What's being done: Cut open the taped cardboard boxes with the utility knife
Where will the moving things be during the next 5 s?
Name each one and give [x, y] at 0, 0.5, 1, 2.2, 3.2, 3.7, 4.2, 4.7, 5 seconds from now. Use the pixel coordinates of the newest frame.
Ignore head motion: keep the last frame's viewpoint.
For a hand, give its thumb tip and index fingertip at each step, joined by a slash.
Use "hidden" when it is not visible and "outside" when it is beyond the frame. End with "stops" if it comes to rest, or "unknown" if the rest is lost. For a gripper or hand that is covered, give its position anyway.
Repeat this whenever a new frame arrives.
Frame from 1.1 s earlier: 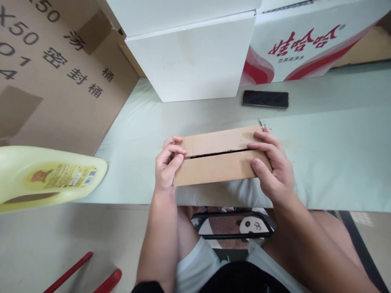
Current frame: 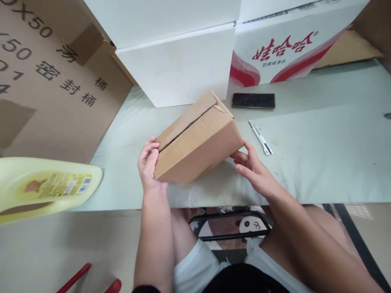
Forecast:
small brown cardboard box: [199, 139] [214, 130] [225, 129] [217, 139] [217, 138] [220, 144] [227, 145] [219, 144] [219, 144]
white utility knife: [261, 138] [261, 138] [261, 138] [261, 138] [252, 140] [281, 138] [276, 151] [250, 153] [246, 151]
left hand: [155, 148]/[156, 147] [178, 145]/[188, 149] [193, 149]/[202, 152] [214, 176]/[218, 158] [213, 174]/[215, 157] [229, 183]/[223, 162] [244, 185]/[241, 166] stops
right hand: [234, 166]/[239, 138] [239, 172]/[238, 141] [240, 169]/[241, 148] [236, 174]/[231, 155] [256, 152]/[250, 148] [292, 145]/[302, 141] [272, 156]/[292, 156] [246, 161]/[253, 161] [246, 161]/[248, 160]

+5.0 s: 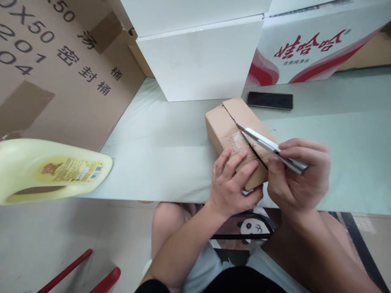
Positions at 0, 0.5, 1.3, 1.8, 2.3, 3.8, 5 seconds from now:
white utility knife: [271, 148] [276, 149] [285, 153] [280, 153] [277, 152] [279, 155] [278, 156]
right hand: [270, 158]/[275, 157] [289, 159]/[293, 169] [290, 164]/[305, 184] [286, 161]/[301, 178] [281, 164]/[292, 180] [284, 167]/[311, 197] [287, 167]/[320, 201]

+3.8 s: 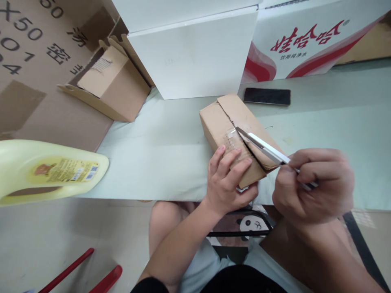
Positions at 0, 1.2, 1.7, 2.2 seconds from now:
right hand: [277, 166]/[303, 195] [280, 165]/[312, 200] [286, 168]/[314, 204] [275, 165]/[289, 186]

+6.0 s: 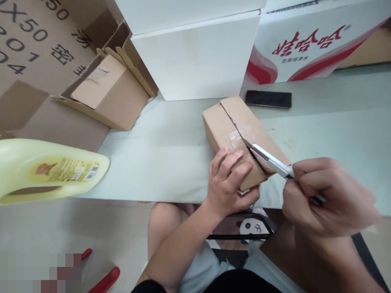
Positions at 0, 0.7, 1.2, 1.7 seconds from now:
white utility knife: [278, 165] [270, 160] [310, 139] [348, 119]
right hand: [283, 178]/[305, 200] [279, 171]/[294, 194] unknown

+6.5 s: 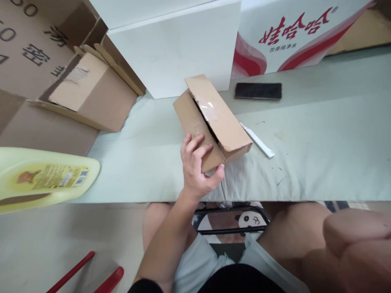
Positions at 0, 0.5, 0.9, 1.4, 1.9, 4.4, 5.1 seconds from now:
small brown cardboard box: [211, 125] [211, 125] [209, 126] [191, 121] [188, 123] [201, 172] [205, 177]
left hand: [223, 165]/[211, 147] [223, 165]/[213, 147] [222, 164]/[210, 147] [176, 147]/[158, 134] [180, 156]/[173, 144] unknown

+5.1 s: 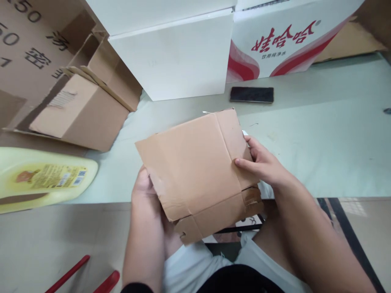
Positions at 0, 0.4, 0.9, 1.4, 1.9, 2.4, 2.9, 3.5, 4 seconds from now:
small brown cardboard box: [199, 173] [204, 169] [222, 132] [258, 78] [370, 41] [364, 44] [370, 45] [332, 64] [332, 64]
right hand: [234, 158]/[232, 142] [233, 155]/[237, 137] [260, 132]/[273, 120] [386, 124]/[368, 126] outside outside outside/[385, 132] [341, 123]/[329, 132] unknown

